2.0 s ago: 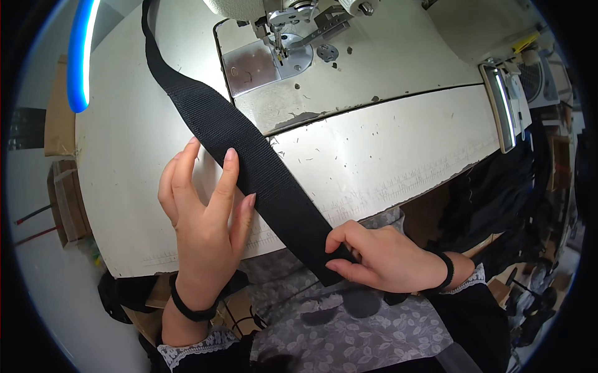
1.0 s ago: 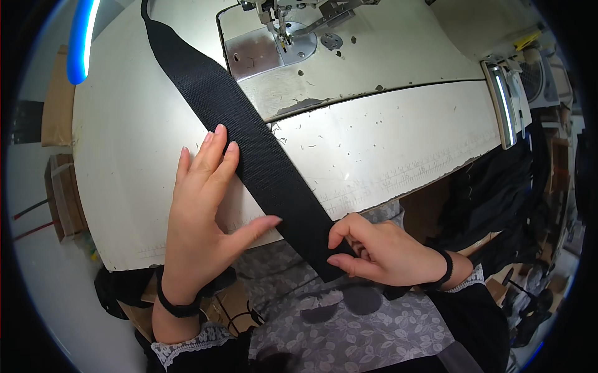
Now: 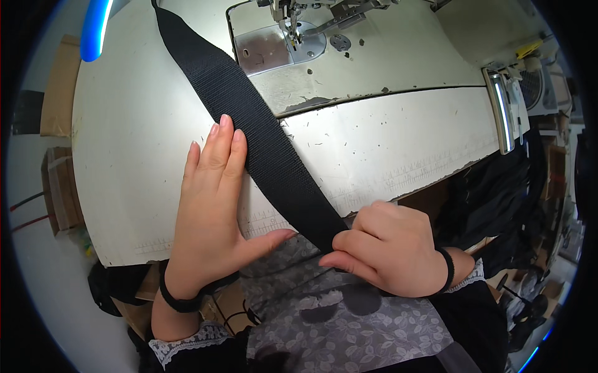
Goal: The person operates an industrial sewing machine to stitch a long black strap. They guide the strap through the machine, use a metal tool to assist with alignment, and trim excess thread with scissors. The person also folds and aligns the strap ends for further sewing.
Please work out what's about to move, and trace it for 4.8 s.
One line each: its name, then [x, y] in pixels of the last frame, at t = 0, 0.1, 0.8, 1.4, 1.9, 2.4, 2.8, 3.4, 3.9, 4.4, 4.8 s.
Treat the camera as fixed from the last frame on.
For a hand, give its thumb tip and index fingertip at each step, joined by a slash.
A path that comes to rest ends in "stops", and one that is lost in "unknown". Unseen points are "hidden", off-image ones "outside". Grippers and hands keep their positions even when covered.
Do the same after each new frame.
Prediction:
long black webbing strap: [252, 126] [253, 125] [255, 120] [252, 119] [254, 116] [235, 98] [230, 87] [224, 89] [216, 80] [217, 81] [222, 93]
left hand: [278, 229]/[243, 131] [282, 232]/[242, 130] [291, 239]/[246, 132] [300, 232]/[247, 130] [306, 235]/[247, 133] [301, 232]/[234, 140] [298, 239]/[272, 202] [296, 254]/[283, 231] stops
right hand: [332, 265]/[340, 242] [326, 242]/[322, 220] [317, 238]/[300, 219] [307, 233]/[302, 215] [292, 208]/[292, 194] [265, 163]/[261, 136] [249, 155]/[246, 128] [257, 170]/[237, 127] [234, 146]/[234, 116] [243, 157]/[231, 120] [245, 174]/[235, 147]

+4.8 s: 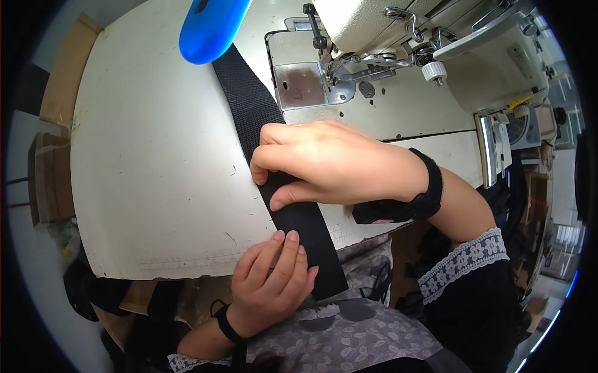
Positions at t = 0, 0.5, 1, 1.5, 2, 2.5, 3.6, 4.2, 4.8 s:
long black webbing strap: [257, 118] [256, 129] [237, 115] [240, 103] [241, 101] [236, 98] [238, 107] [230, 98] [242, 108]
left hand: [309, 269]/[302, 250] [309, 268]/[303, 251] [309, 275]/[305, 264] [300, 258]/[302, 237] [300, 258]/[303, 237] [299, 262]/[303, 239] [290, 248]/[292, 224] [281, 241]/[293, 216] [290, 236]/[296, 219]
right hand: [275, 198]/[269, 173] [268, 191]/[276, 177] [274, 188]/[258, 145] [263, 178]/[258, 138] [254, 170]/[256, 140] [246, 160]/[249, 134] [249, 157]/[251, 135] [244, 143]/[251, 127] [249, 164]/[256, 150]

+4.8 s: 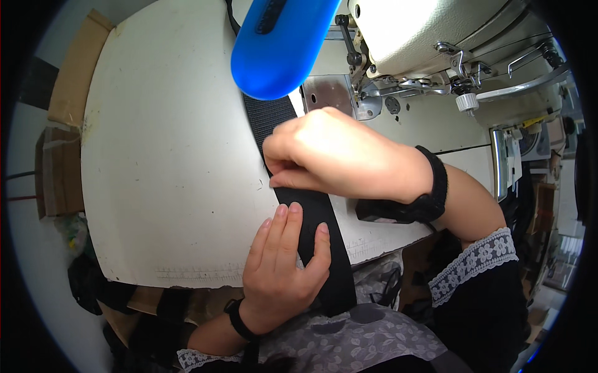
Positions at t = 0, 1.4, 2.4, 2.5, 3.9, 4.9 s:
right hand: [279, 178]/[286, 163] [282, 176]/[282, 161] [291, 179]/[297, 168] [289, 181]/[294, 170] [276, 171]/[277, 157] [295, 170]/[302, 165]

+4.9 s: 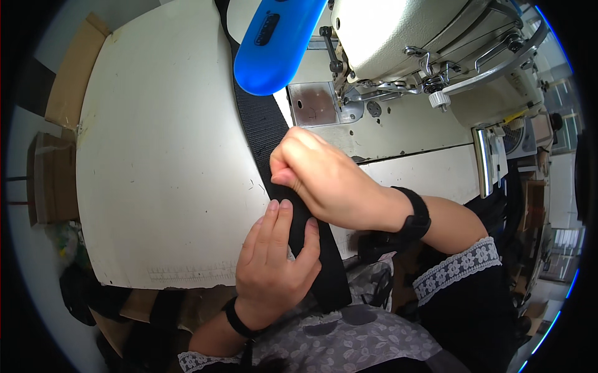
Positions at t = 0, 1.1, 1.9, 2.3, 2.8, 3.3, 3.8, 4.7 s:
long black webbing strap: [265, 131] [273, 157] [274, 170] [328, 185] [409, 158] [395, 159] [330, 159] [263, 185]
left hand: [301, 251]/[310, 224] [248, 242]/[272, 226] [266, 239]/[278, 225] [213, 139]/[211, 116] [329, 254]/[333, 209] [386, 304]/[394, 283] [194, 99]/[182, 73] [278, 267]/[307, 257]
right hand: [281, 171]/[288, 167] [321, 275]/[303, 251] [345, 287]/[344, 267] [407, 289]/[387, 288] [449, 242]/[428, 260] [438, 250]/[408, 257] [378, 254]/[357, 267] [349, 260]/[340, 245]

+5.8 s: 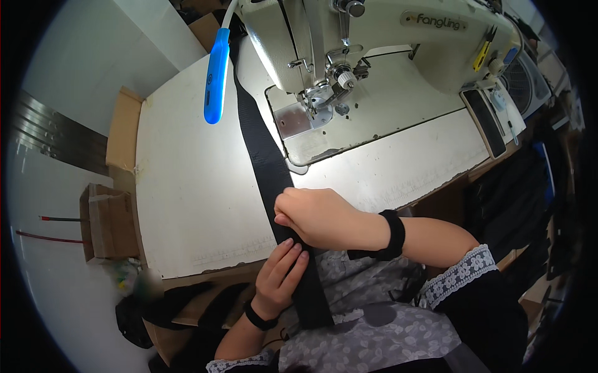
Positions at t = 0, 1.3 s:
long black webbing strap: [269, 170] [290, 151]
left hand: [300, 265]/[306, 253] [291, 173]/[292, 172]
right hand: [283, 218]/[293, 212] [473, 46]/[494, 47]

